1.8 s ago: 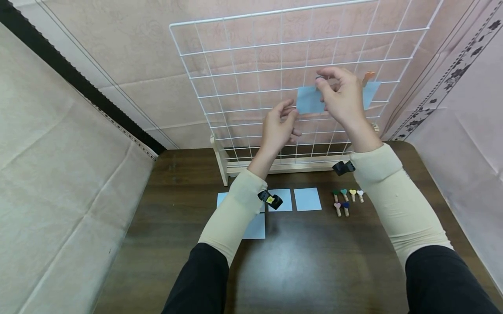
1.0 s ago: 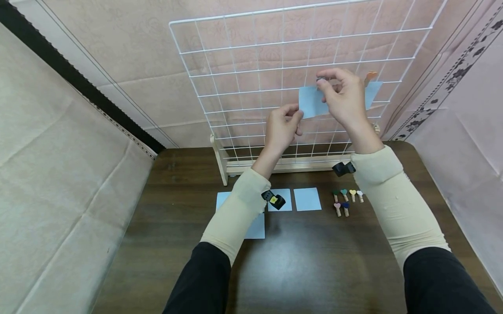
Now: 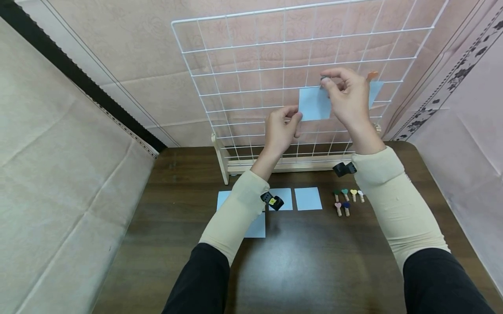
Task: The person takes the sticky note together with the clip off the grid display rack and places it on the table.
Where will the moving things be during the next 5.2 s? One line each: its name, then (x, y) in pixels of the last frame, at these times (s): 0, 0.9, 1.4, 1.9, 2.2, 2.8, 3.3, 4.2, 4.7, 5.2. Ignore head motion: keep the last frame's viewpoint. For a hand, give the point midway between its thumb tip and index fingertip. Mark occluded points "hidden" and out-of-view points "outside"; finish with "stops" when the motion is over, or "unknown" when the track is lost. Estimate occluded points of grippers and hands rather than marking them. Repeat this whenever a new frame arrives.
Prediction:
light blue sticky note: (314, 104) (308, 108) (304, 112) (300, 118) (297, 123) (292, 134) (290, 142) (284, 153) (282, 163) (282, 172)
teal heart clip: (323, 81) (331, 82) (332, 90) (338, 96) (339, 101) (347, 113) (353, 119) (357, 134) (353, 143) (350, 153)
left hand: (299, 111) (292, 115) (288, 120) (285, 126) (282, 130) (278, 141) (276, 149) (270, 160) (269, 168) (269, 177)
right hand: (321, 75) (328, 75) (330, 85) (334, 91) (336, 95) (348, 107) (352, 116) (355, 131) (352, 141) (348, 150)

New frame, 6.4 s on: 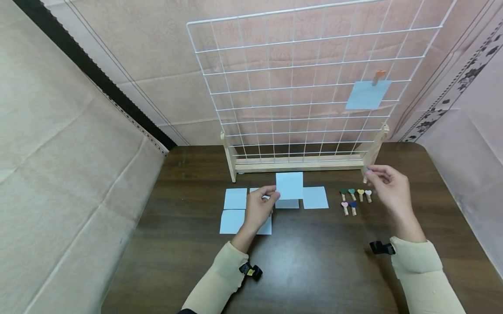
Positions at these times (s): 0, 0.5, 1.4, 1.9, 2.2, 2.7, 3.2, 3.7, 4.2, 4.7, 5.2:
light blue sticky note: (289, 186) (289, 194) (289, 211) (288, 219) (288, 222) stops
teal heart clip: (365, 174) (364, 186) (363, 200) (363, 204) stops
left hand: (277, 190) (277, 198) (277, 213) (278, 221) (278, 223) (277, 228) (280, 224) (288, 207) (303, 190) (314, 172) (322, 152)
right hand: (364, 170) (364, 183) (361, 195) (361, 201) (360, 203) (362, 203) (362, 202) (364, 195) (365, 176) (375, 152) (379, 133)

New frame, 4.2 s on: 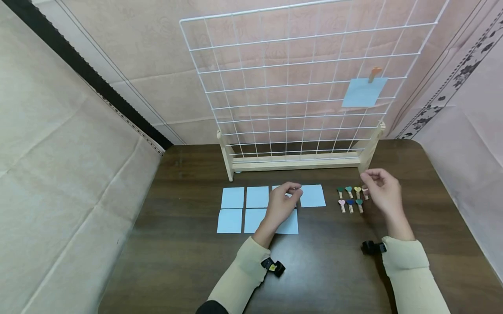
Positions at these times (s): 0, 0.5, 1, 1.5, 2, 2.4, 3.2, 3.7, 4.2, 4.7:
light blue sticky note: (364, 92) (364, 92) (364, 92) (364, 92) (364, 92) (364, 92) (364, 92) (365, 95) (365, 97) (354, 109)
orange heart clip: (374, 74) (374, 74) (374, 74) (374, 74) (374, 74) (374, 74) (373, 72) (373, 75) (373, 78) (385, 83)
left hand: (300, 188) (311, 170) (318, 150) (325, 134) (334, 117) (336, 108) (342, 101) (352, 105) (349, 108) (336, 118)
right hand: (362, 174) (372, 150) (375, 131) (372, 109) (376, 86) (377, 78) (372, 67) (372, 70) (376, 70) (388, 75)

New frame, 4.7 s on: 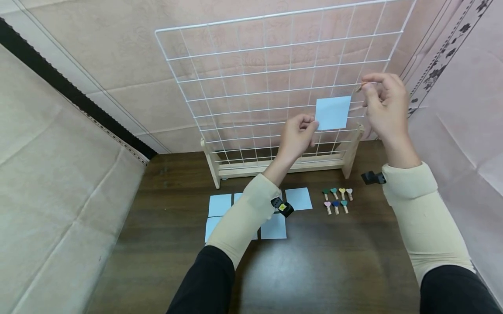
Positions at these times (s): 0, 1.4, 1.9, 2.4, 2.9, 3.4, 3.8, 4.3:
light blue sticky note: (332, 113) (324, 144) (319, 157) (312, 168) (308, 178) (304, 190) (304, 200) (307, 213)
orange heart clip: (361, 87) (362, 122) (356, 140) (354, 155) (354, 172) (352, 186) (352, 193) (353, 201)
left hand: (316, 122) (309, 151) (305, 164) (298, 175) (295, 185) (292, 197) (293, 207) (295, 218)
right hand: (362, 81) (359, 115) (354, 135) (354, 149) (353, 168) (351, 181) (351, 189) (350, 198)

